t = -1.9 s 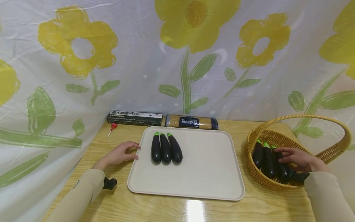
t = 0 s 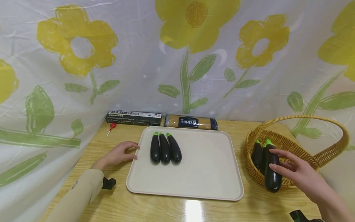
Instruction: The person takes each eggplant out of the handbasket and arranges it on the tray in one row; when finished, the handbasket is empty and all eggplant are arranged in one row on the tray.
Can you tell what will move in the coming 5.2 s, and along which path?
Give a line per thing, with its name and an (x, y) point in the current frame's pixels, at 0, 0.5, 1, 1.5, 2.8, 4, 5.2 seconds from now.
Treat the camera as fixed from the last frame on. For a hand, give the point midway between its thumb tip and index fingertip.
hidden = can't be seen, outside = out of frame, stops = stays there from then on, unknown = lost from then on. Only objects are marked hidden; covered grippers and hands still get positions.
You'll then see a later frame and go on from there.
dark eggplant with green stem: (272, 167) (252, 167) (221, 163) (194, 156) (185, 149) stops
right hand: (264, 155) (244, 155) (212, 154) (186, 147) (181, 148) (214, 152) (273, 139)

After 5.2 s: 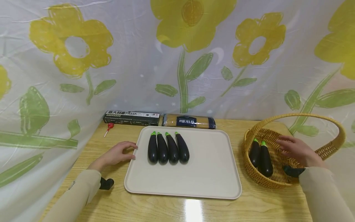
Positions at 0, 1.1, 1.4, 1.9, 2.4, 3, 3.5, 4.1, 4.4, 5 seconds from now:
dark eggplant with green stem: (265, 160) (269, 158) (264, 158) (265, 157) (271, 158) (275, 161) (260, 168) (234, 168) (217, 156) (198, 150)
right hand: (271, 138) (262, 146) (258, 147) (257, 149) (261, 149) (268, 151) (253, 158) (228, 157) (210, 149) (190, 143)

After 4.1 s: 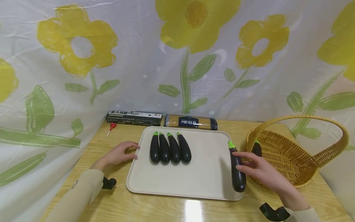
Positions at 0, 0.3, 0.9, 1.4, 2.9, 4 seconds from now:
dark eggplant with green stem: (237, 168) (219, 157) (200, 150) (195, 149) stops
right hand: (230, 158) (212, 149) (192, 143) (188, 142) (204, 150) (266, 137)

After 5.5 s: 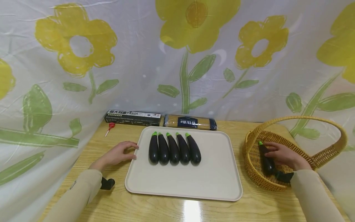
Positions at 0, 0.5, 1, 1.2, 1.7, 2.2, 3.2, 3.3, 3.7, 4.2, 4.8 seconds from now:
dark eggplant with green stem: (266, 158) (267, 159) (273, 155) (274, 156) (271, 177) (242, 184) (207, 149) (207, 149) (205, 149) stops
right hand: (258, 149) (257, 152) (262, 149) (263, 150) (259, 166) (232, 175) (199, 143) (198, 144) stops

